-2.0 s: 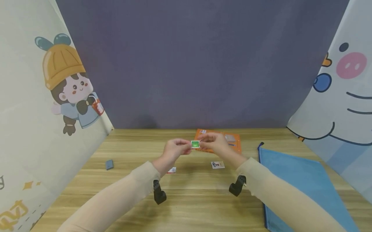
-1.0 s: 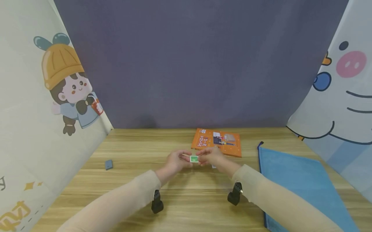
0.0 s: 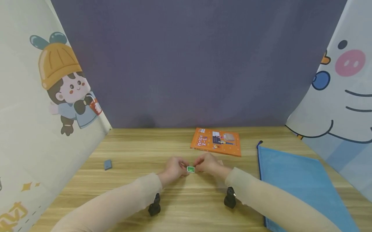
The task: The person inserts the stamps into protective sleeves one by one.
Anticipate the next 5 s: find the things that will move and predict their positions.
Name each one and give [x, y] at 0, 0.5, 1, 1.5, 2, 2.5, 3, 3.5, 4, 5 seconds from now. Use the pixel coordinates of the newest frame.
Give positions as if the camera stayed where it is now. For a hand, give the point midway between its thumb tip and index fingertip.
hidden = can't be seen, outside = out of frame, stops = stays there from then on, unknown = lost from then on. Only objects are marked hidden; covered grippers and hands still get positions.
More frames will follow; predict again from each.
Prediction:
white stamp with illustrated figures: [220, 162] [220, 162] [220, 162] [220, 162] [220, 162] [220, 162] [218, 165] [218, 165] [221, 163] [221, 149]
clear plastic stamp sleeve: hidden hidden hidden hidden hidden hidden [223, 186] [224, 186] [222, 185] [206, 159]
left hand: [190, 172] [190, 173] [190, 173] [193, 171] [208, 178] [222, 186] [222, 187] [222, 189] [221, 186] [207, 155]
right hand: [196, 170] [196, 171] [197, 172] [201, 162] [213, 156] [219, 163] [220, 164] [221, 165] [223, 164] [222, 148]

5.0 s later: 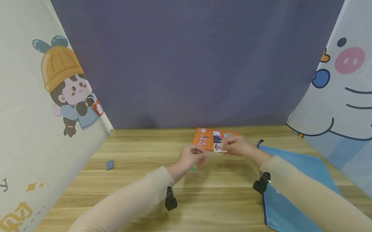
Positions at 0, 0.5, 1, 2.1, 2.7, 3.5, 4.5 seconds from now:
white stamp with illustrated figures: [220, 148] [216, 138] [211, 130] [204, 122] stops
clear plastic stamp sleeve: [206, 159] [203, 140] [198, 131] [189, 127] stops
left hand: [208, 155] [202, 139] [197, 133] [192, 129] stops
right hand: [222, 148] [220, 139] [214, 130] [207, 124] stops

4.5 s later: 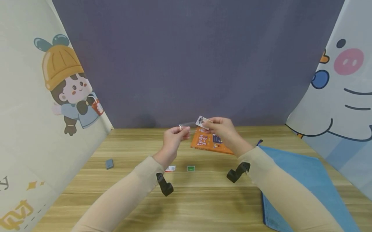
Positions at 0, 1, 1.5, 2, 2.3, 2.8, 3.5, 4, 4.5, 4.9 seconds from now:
white stamp with illustrated figures: [202, 122] [200, 125] [199, 126] [198, 129] [198, 130] [198, 132] [198, 130] stops
clear plastic stamp sleeve: [188, 126] [188, 125] [188, 125] [190, 127] [191, 130] [192, 131] [193, 130] stops
right hand: [205, 124] [204, 126] [201, 128] [201, 131] [201, 132] [200, 133] [205, 129] stops

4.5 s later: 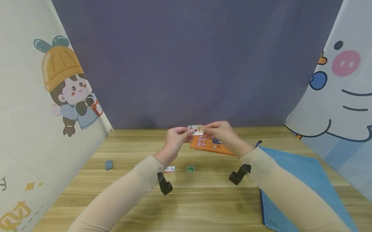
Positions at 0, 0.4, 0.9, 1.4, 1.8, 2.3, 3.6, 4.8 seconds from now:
white stamp with illustrated figures: [196, 130] [195, 130] [196, 129] [198, 129] [198, 129] [198, 129] [199, 131] [210, 147]
clear plastic stamp sleeve: [195, 130] [194, 130] [195, 129] [197, 129] [198, 129] [198, 129] [199, 131] [210, 147]
left hand: [195, 131] [196, 131] [197, 130] [195, 130] [193, 129] [193, 130] [194, 132] [207, 148]
right hand: [203, 129] [203, 129] [204, 129] [206, 128] [207, 127] [206, 127] [207, 128] [216, 143]

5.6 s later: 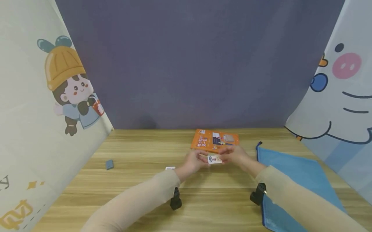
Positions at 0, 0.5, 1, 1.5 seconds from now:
white stamp with illustrated figures: [214, 159] [216, 165] stops
clear plastic stamp sleeve: [214, 159] [216, 165] stops
left hand: [211, 162] [212, 167] [214, 170] [214, 170]
right hand: [220, 156] [222, 165] [223, 168] [224, 168]

